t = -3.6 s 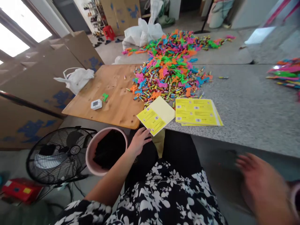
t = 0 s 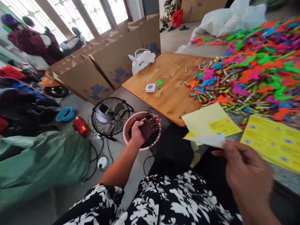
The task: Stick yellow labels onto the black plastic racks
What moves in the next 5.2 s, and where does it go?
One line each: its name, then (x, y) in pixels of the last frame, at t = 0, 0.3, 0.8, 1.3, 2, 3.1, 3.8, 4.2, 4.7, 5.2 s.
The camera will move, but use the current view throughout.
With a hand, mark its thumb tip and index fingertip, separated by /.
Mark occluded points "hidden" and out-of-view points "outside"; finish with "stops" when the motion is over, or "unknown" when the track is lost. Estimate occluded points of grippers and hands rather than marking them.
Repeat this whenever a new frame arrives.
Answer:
yellow label: (204, 135) (191, 128) (189, 129) (186, 132) (190, 136) (197, 135) (206, 138) (215, 142) (288, 213) hidden
black plastic rack: (149, 129) (185, 139) (185, 142) (185, 143) (188, 141) (194, 141) (202, 143) (213, 147) hidden hidden
black plastic rack: hidden hidden hidden hidden hidden hidden hidden hidden (184, 140) (190, 140)
left hand: (144, 121)/(154, 116) (173, 121)/(183, 118) (175, 116)/(188, 116) (174, 114)/(192, 118) (181, 113)/(194, 120) (189, 117)/(197, 121) (207, 131)/(206, 125) (221, 136)/(216, 129) (184, 118)/(192, 122) (194, 123)/(201, 123)

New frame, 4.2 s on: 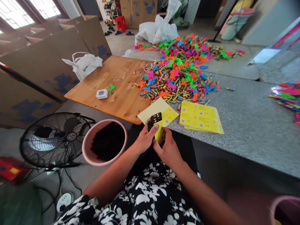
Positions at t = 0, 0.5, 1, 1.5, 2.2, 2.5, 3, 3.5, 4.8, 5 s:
pale yellow backing sheet: (158, 111) (158, 111) (158, 111) (161, 120) (161, 121) (161, 121) (161, 121) (162, 122) (157, 123) (166, 123)
yellow label: (159, 131) (199, 161) (274, 217) hidden hidden hidden hidden hidden hidden hidden
black plastic rack: hidden (140, 138) (146, 135) (149, 137) (150, 135) (151, 135) (151, 135) (151, 136) (149, 148) (149, 152)
yellow label: (169, 115) (169, 115) (169, 115) (169, 122) (168, 121) (167, 122) (167, 123) (172, 123) (178, 126) (177, 128)
left hand: (159, 126)/(159, 120) (134, 118)/(144, 120) (144, 121)/(151, 118) (152, 126)/(154, 121) (155, 121)/(157, 120) (155, 122)/(157, 120) (155, 122)/(157, 120) (157, 123)/(157, 121) (151, 131)/(153, 133) (145, 144)/(153, 141)

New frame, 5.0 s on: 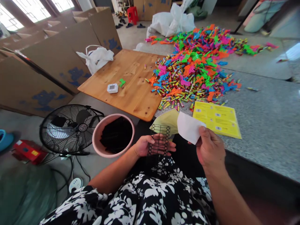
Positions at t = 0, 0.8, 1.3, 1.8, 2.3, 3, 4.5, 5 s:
black plastic rack: (159, 149) (162, 139) (163, 139) (162, 139) (163, 138) (163, 138) (167, 145) (226, 185)
yellow label: (190, 128) (165, 125) (163, 127) (163, 128) (163, 128) (164, 130) (168, 139) (227, 181)
left hand: (155, 141)/(164, 139) (152, 117)/(167, 124) (153, 118)/(169, 128) (153, 118)/(170, 125) (156, 117)/(172, 122) (156, 117)/(170, 120) (172, 148)/(174, 139) (184, 166)/(193, 141)
right hand: (200, 127)/(194, 131) (167, 136)/(163, 128) (165, 137)/(160, 130) (163, 139)/(158, 132) (161, 141)/(156, 134) (155, 147)/(155, 131) (174, 130)/(177, 135) unknown

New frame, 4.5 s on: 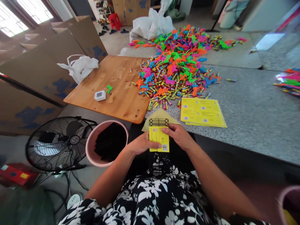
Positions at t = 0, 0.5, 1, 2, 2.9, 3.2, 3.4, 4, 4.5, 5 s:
pale yellow backing sheet: (160, 117) (160, 117) (167, 129) hidden hidden hidden hidden hidden hidden hidden
black plastic rack: (159, 144) (217, 174) outside stops
yellow label: (159, 139) (216, 169) outside stops
sheet of yellow labels: (201, 111) (201, 111) (201, 111) (201, 111) (197, 112) (197, 113) (194, 116) (192, 117) (180, 116) (170, 117)
left hand: (162, 147)/(164, 138) (174, 163)/(181, 137) (158, 126)/(161, 123) (180, 123)/(177, 121) (183, 118)/(178, 113) (180, 116)/(177, 113) (179, 118)/(177, 116) (182, 119)/(179, 118) (175, 117)/(183, 112) (171, 114)/(174, 114)

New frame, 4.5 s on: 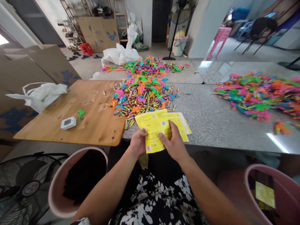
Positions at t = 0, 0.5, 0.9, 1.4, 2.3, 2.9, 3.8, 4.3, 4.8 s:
sheet of yellow labels: (154, 131) (144, 134) (146, 136) (141, 140) (136, 139) (133, 130) (135, 127) (133, 130) (133, 130)
yellow label: hidden hidden hidden hidden hidden (144, 134) (177, 122) hidden hidden
left hand: (148, 133)/(156, 126) (142, 132)/(147, 130) (145, 136)/(147, 132) (139, 136)/(143, 132) (135, 141)/(138, 136) (129, 130)/(131, 126) (129, 125)/(123, 118) (81, 178)/(81, 173) (81, 194)/(81, 187)
right hand: (160, 133)/(168, 120) (149, 139)/(149, 133) (153, 134)/(151, 141) (151, 136)/(153, 135) (149, 136)/(149, 139) (152, 133)/(154, 133) (181, 127)/(185, 127) unknown

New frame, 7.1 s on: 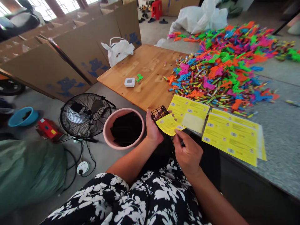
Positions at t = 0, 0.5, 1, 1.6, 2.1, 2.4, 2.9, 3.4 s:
yellow label: (169, 125) (168, 126) (168, 126) (168, 126) (167, 127) (171, 139) (173, 136) (184, 141)
black plastic rack: (166, 126) (167, 127) (168, 127) (168, 126) (168, 127) (171, 140) (174, 138) (185, 145)
left hand: (149, 110)/(165, 109) (148, 109)/(165, 109) (158, 111)/(165, 109) (152, 107)/(163, 108) (152, 106)/(166, 106) (165, 112)/(176, 116) (167, 111)/(175, 115) (180, 120)/(178, 125)
right hand: (176, 136)/(175, 130) (174, 137)/(171, 132) (173, 137)/(171, 132) (171, 138)/(168, 133) (169, 138)/(177, 125) (175, 127)/(175, 122) (178, 140)/(171, 139) (189, 150)/(185, 143)

